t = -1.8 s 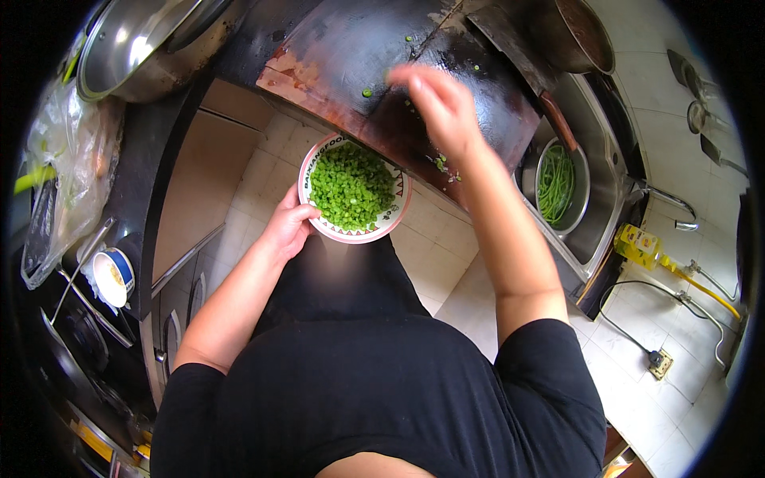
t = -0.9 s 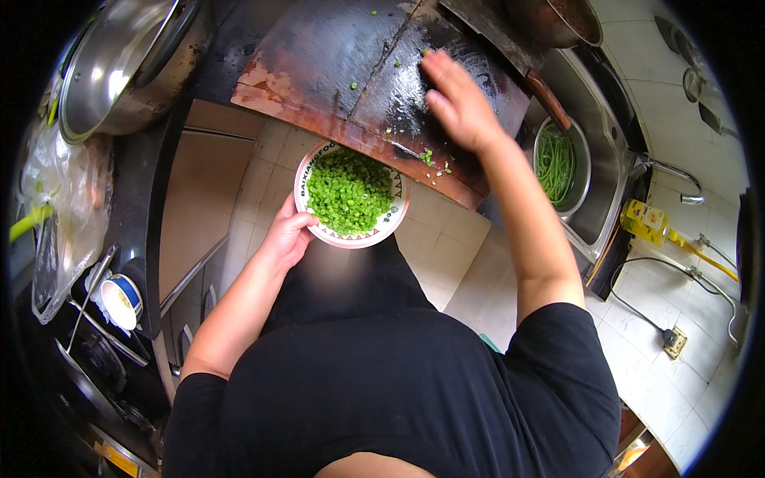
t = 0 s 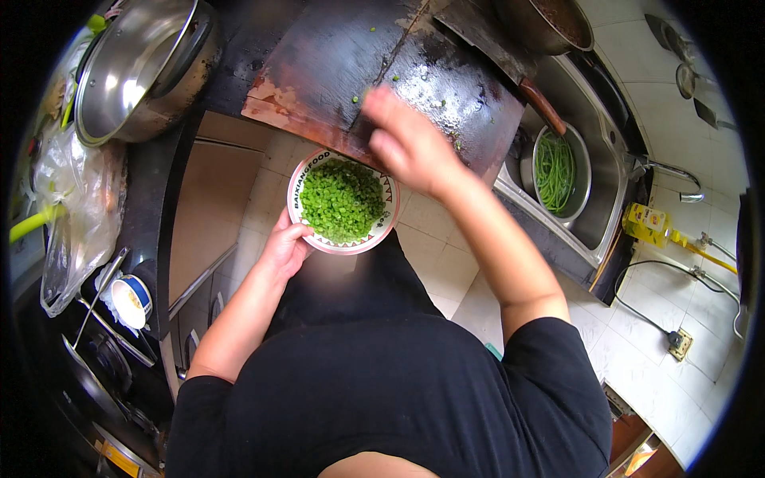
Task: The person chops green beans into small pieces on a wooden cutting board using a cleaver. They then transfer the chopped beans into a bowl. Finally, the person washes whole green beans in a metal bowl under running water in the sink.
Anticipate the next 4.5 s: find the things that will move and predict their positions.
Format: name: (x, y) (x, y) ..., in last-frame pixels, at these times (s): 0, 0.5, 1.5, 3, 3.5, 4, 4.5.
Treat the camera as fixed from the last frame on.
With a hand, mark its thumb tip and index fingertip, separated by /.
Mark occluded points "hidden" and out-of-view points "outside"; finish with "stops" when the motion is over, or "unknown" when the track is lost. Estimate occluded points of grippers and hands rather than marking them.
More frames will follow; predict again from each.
pink-rimmed white bowl of chopped beans: (343, 202) (326, 196) (323, 193) (311, 204) (278, 188) (320, 37) (388, 28)
left hand: (311, 230)/(308, 197) (299, 229)/(294, 197) (297, 226)/(292, 195) (287, 231)/(283, 198) (232, 229)/(242, 185) (283, 74)/(281, 59) (353, 102)/(352, 99)
right hand: (375, 145)/(372, 106) (349, 154)/(331, 129) (326, 142)/(313, 101) (341, 206)/(341, 172) (448, 185)/(450, 178) (549, 192)/(547, 187) (539, 163)/(556, 168)

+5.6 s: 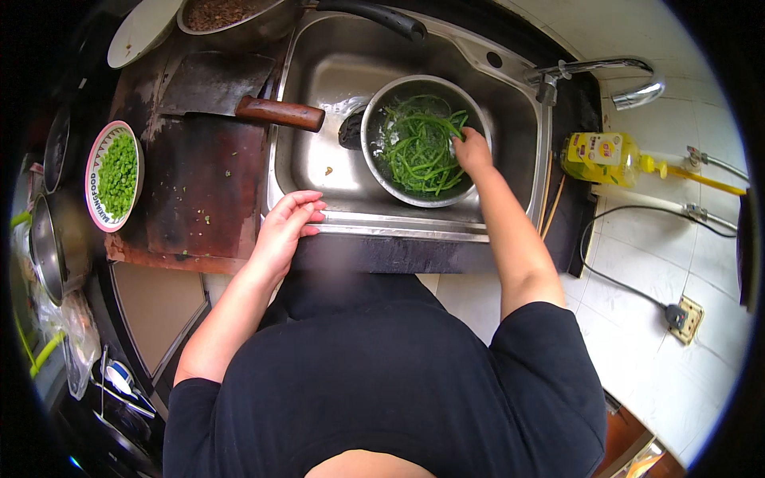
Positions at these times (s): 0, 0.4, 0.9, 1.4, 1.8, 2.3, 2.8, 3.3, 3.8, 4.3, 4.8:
bunch of long green beans: (423, 146) (414, 139) (430, 164) (467, 145) (458, 154) (453, 159) (437, 170) (414, 162) (378, 201) (423, 239) (418, 190)
left hand: (311, 203)/(318, 195) (372, 180)/(376, 173) (426, 150)/(432, 145) (468, 163)/(466, 143) (426, 123)/(431, 128) (442, 144)/(450, 134) (422, 143)/(428, 131) (377, 131)/(384, 116) (373, 162)/(366, 141) (333, 159)/(374, 120) (406, 152)/(417, 151)
right hand: (450, 139)/(461, 132) (430, 135)/(421, 132) (452, 183)/(449, 166) (480, 135)/(463, 128) (470, 140)/(460, 134) (454, 191)/(450, 174) (459, 196)/(454, 176) (463, 197)/(455, 179) (430, 142)/(426, 131) (454, 128)/(452, 129) (477, 170)/(464, 159)

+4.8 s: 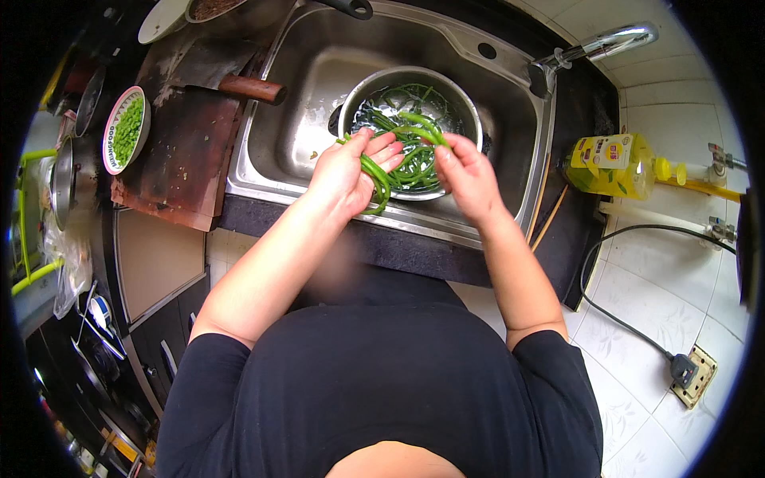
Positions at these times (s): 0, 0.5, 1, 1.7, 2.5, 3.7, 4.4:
bunch of long green beans: (371, 170) (357, 163) (338, 164) (303, 146) (377, 138) (370, 145) (350, 146)
left hand: (360, 129)/(378, 132) (333, 109)/(353, 107) (327, 135)/(336, 141) (296, 95)/(300, 93) (403, 151)/(393, 119) (394, 153)/(392, 128) (351, 122)/(349, 112)
right hand: (435, 151)/(426, 141) (414, 188)/(403, 174) (380, 163)/(377, 151) (426, 114)/(416, 115) (444, 110)/(430, 107) (443, 127)/(438, 131) (446, 140)/(439, 143)

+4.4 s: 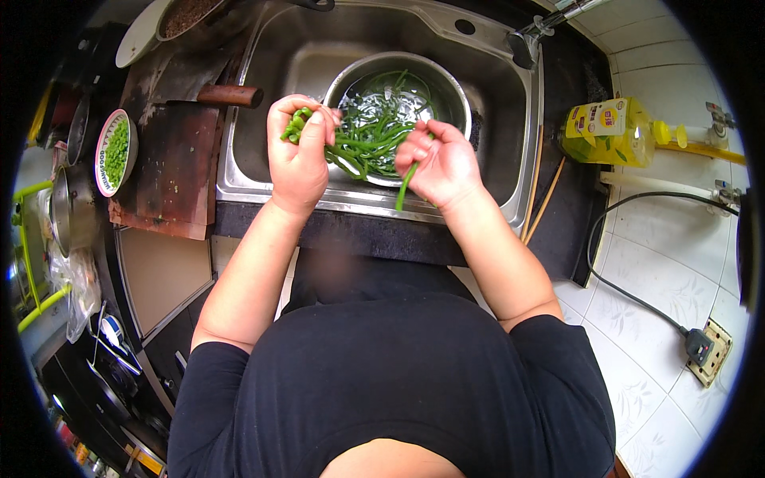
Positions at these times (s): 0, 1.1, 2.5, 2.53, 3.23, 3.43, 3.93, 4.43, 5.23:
bunch of long green beans: (325, 139) (236, 149) (310, 155) (293, 155) (230, 158) (267, 158) (317, 152) (302, 144) (304, 143)
left hand: (323, 114)/(319, 105) (173, 128)/(200, 124) (278, 108)/(303, 97) (263, 104)/(292, 91) (190, 114)/(213, 85) (261, 120)/(273, 105) (309, 116)/(318, 109) (289, 108)/(298, 93) (329, 133)/(314, 106)
right hand: (428, 121)/(420, 125) (409, 135)/(405, 131) (382, 159)/(376, 143) (385, 152)/(380, 137) (382, 136)/(386, 129) (386, 112)/(379, 118) (378, 171)/(357, 159) (388, 146)/(375, 137) (331, 160)/(334, 159)

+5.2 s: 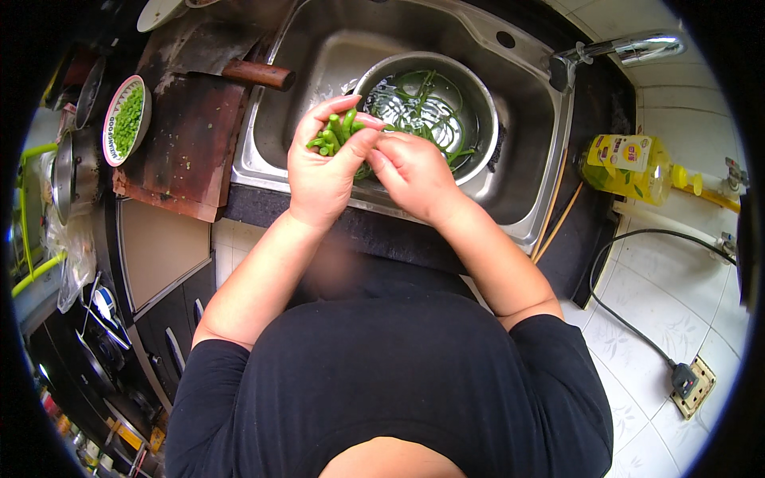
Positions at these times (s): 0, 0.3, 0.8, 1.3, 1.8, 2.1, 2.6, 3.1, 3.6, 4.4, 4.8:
bunch of long green beans: (341, 137) (358, 142) (331, 150) (313, 156) (311, 146) (333, 138) (322, 128) (305, 129) (327, 136) (257, 136) (237, 138)
left hand: (371, 131)/(358, 101) (368, 119)/(370, 90) (371, 168)/(380, 128) (340, 145)/(358, 140) (328, 131)/(337, 125) (358, 131)/(366, 126) (346, 113)/(356, 91) (334, 114)/(347, 104) (360, 138)/(366, 117) (257, 112)/(266, 109) (222, 116)/(234, 109)
right hand: (365, 159)/(367, 156) (352, 185)/(357, 133) (341, 194)/(339, 178) (330, 192)/(330, 171) (407, 120)/(405, 120) (400, 129)/(392, 119) (409, 173)/(401, 158) (430, 156)/(428, 136) (388, 167)/(377, 150) (410, 128)/(410, 111) (414, 126)/(413, 129)

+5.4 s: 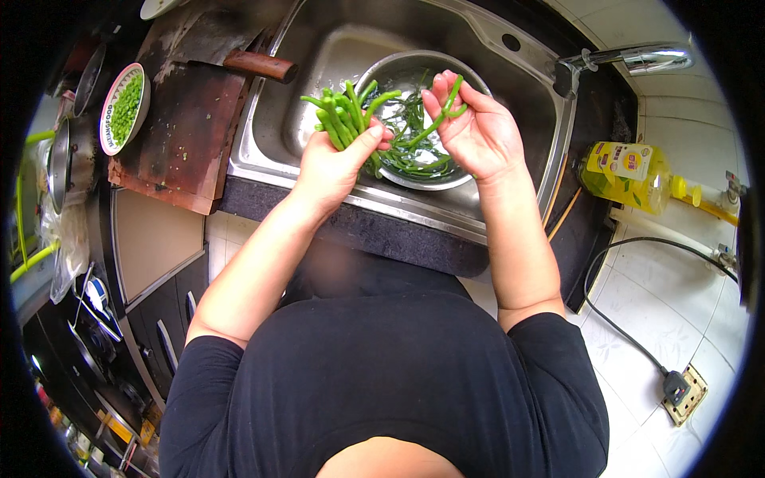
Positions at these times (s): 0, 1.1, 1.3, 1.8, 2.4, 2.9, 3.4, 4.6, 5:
bunch of long green beans: (348, 125) (353, 146) (340, 130) (335, 127) (224, 118) (312, 123) (359, 118) (369, 139) (322, 130)
left hand: (379, 127)/(383, 127) (384, 161)/(387, 144) (377, 134)/(376, 120) (359, 123)/(363, 116) (199, 92)/(215, 93) (331, 106)/(341, 112) (391, 120)/(400, 107) (396, 155)/(398, 133) (352, 135)/(354, 136)
right hand: (467, 82)/(458, 73) (403, 124)/(397, 131) (390, 138)/(385, 162) (404, 100)/(405, 84) (397, 158)/(401, 153) (449, 104)/(455, 99) (415, 149)/(423, 144) (431, 119)/(415, 120) (432, 81)/(421, 77)

